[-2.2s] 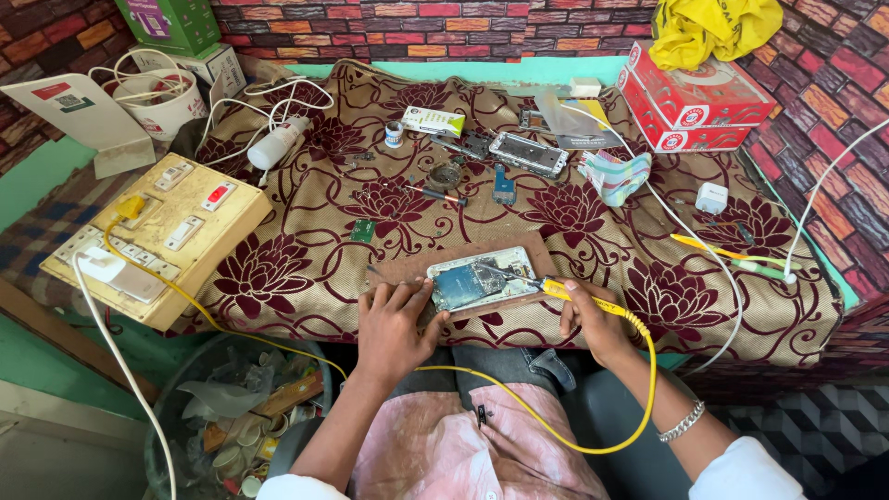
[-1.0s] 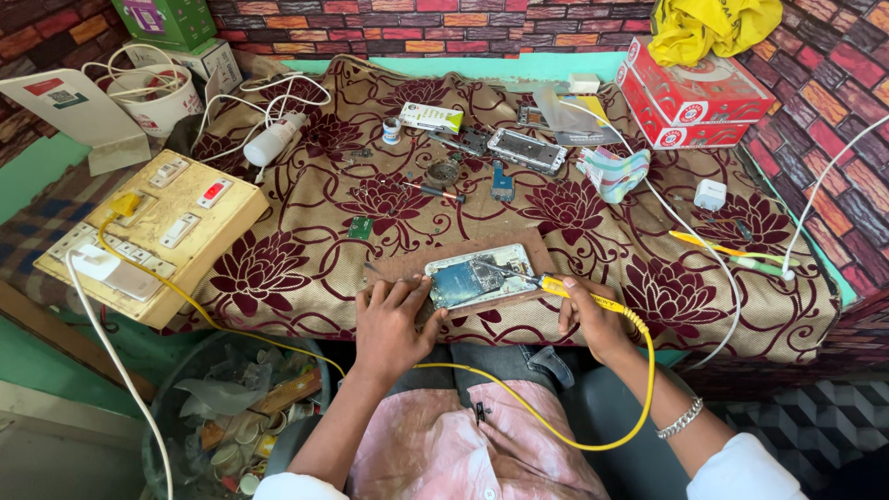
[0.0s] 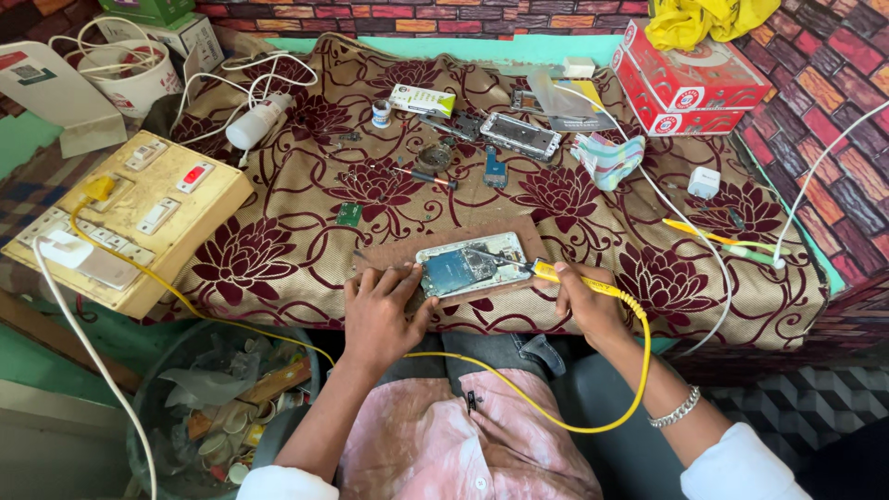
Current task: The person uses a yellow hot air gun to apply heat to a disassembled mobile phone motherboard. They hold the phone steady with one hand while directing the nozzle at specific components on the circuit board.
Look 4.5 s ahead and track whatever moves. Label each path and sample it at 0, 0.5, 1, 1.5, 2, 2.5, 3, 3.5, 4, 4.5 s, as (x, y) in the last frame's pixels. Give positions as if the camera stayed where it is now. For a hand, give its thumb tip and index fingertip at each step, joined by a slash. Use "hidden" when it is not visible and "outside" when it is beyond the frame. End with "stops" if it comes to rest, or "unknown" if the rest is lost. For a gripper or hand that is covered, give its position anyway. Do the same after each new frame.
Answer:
right hand: (561, 267)/(547, 280) (556, 273)/(542, 275) (569, 271)/(547, 292) (567, 270)/(548, 293) (565, 268)/(555, 290) (572, 266)/(560, 294) (570, 269)/(554, 297) stops

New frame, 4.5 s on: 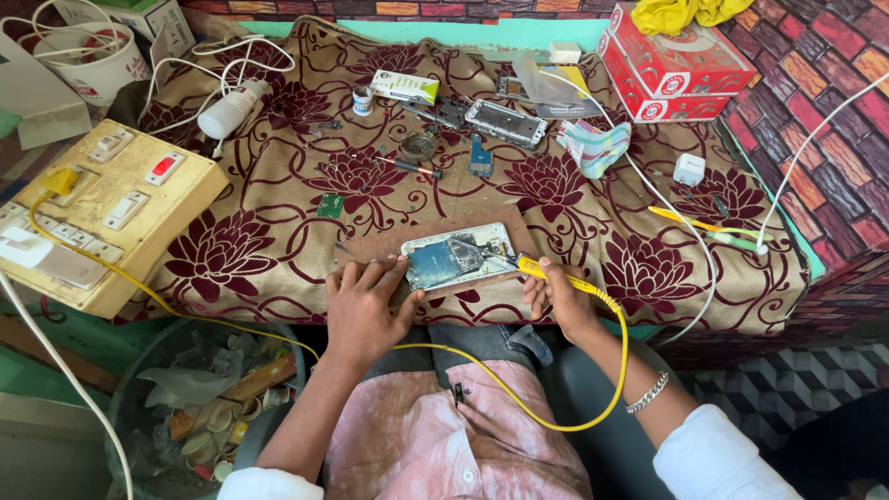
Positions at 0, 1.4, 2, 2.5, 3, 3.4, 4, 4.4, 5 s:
yellow soldering iron: (536, 268) (530, 263) (518, 273) (511, 284) (509, 284) (506, 286) (514, 279) (506, 289) (480, 319)
right hand: (548, 260)/(531, 289) (537, 256)/(548, 275) (515, 272)/(543, 286) (507, 289)/(522, 289) (506, 287)/(521, 287) (499, 292)/(520, 295) (508, 282)/(527, 286) (499, 289)/(516, 291) (473, 321)/(491, 321)

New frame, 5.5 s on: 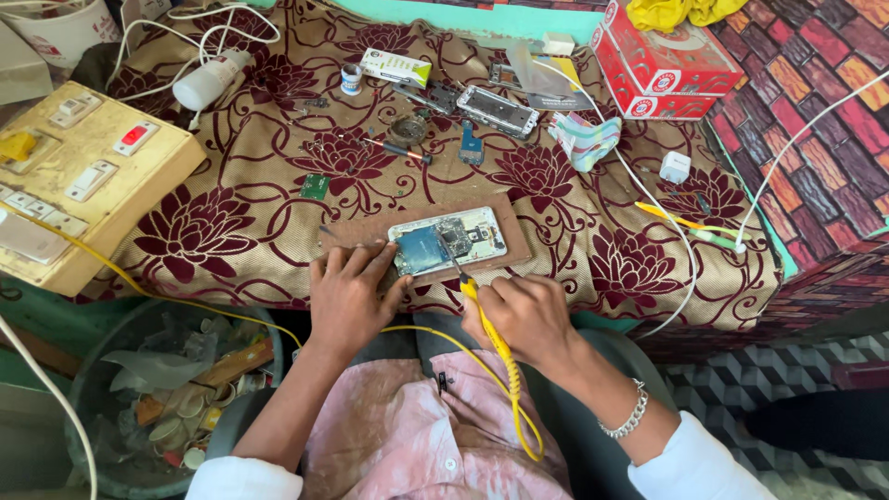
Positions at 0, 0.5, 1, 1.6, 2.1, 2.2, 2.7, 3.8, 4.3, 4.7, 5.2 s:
yellow soldering iron: (472, 296) (472, 310) (494, 286) (531, 259) (537, 256) (535, 253) (524, 264) (533, 245) stops
right hand: (467, 302)/(492, 309) (467, 315)/(491, 318) (491, 286)/(515, 300) (540, 250)/(532, 260) (544, 246)/(528, 254) (541, 244)/(527, 250) (528, 257)/(530, 265) (537, 250)/(528, 236) (541, 240)/(524, 235) stops

